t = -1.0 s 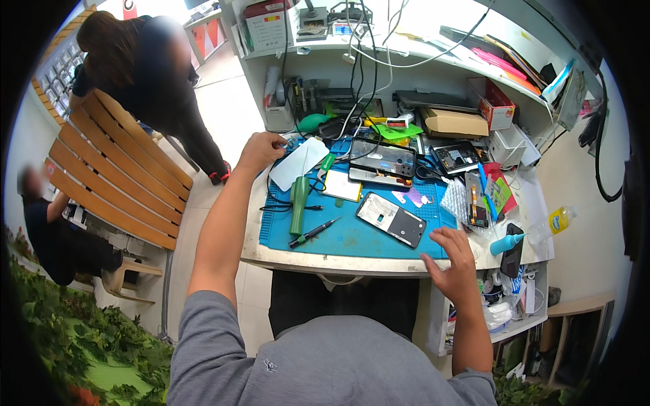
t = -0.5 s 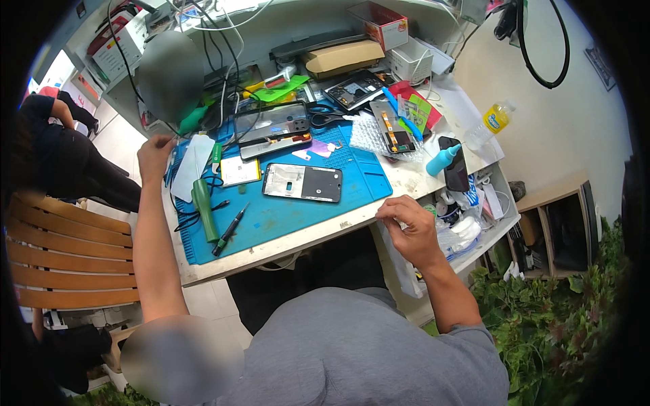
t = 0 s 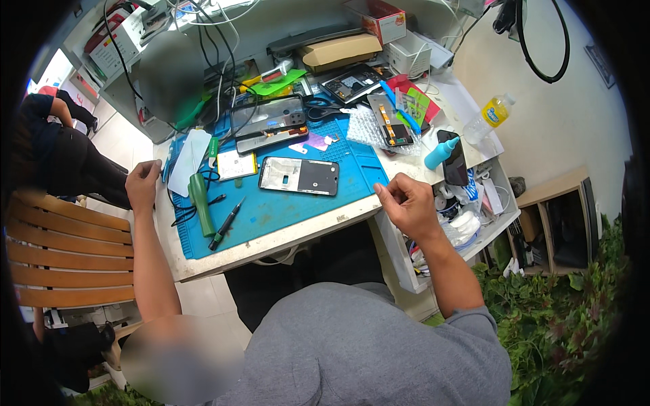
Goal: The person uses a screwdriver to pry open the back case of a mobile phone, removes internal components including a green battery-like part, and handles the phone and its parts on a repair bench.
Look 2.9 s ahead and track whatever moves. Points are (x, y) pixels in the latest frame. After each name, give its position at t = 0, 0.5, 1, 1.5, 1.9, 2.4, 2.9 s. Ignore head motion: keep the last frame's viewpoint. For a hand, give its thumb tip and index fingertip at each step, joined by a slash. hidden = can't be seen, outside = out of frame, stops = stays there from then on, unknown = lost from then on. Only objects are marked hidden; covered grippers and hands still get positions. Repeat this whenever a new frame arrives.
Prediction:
green electric rotary tool: (201, 203) (201, 203) (202, 202) (197, 199) (218, 224) (227, 221) (247, 223)
opened phone with silver and black frame: (299, 176) (299, 176) (299, 176) (298, 177) (294, 195) (295, 196) (298, 200)
left hand: (157, 162)/(156, 163) (162, 171)/(160, 168) (216, 206)/(203, 194) (206, 194)/(184, 179) (229, 203)/(236, 193) (249, 201)/(255, 194) (254, 204)/(271, 197)
right hand: (377, 189)/(390, 198) (359, 195)/(368, 174) (336, 197)/(343, 162) (332, 194)/(340, 162) (331, 211)/(332, 177) (331, 217)/(334, 180) (338, 215)/(334, 177)

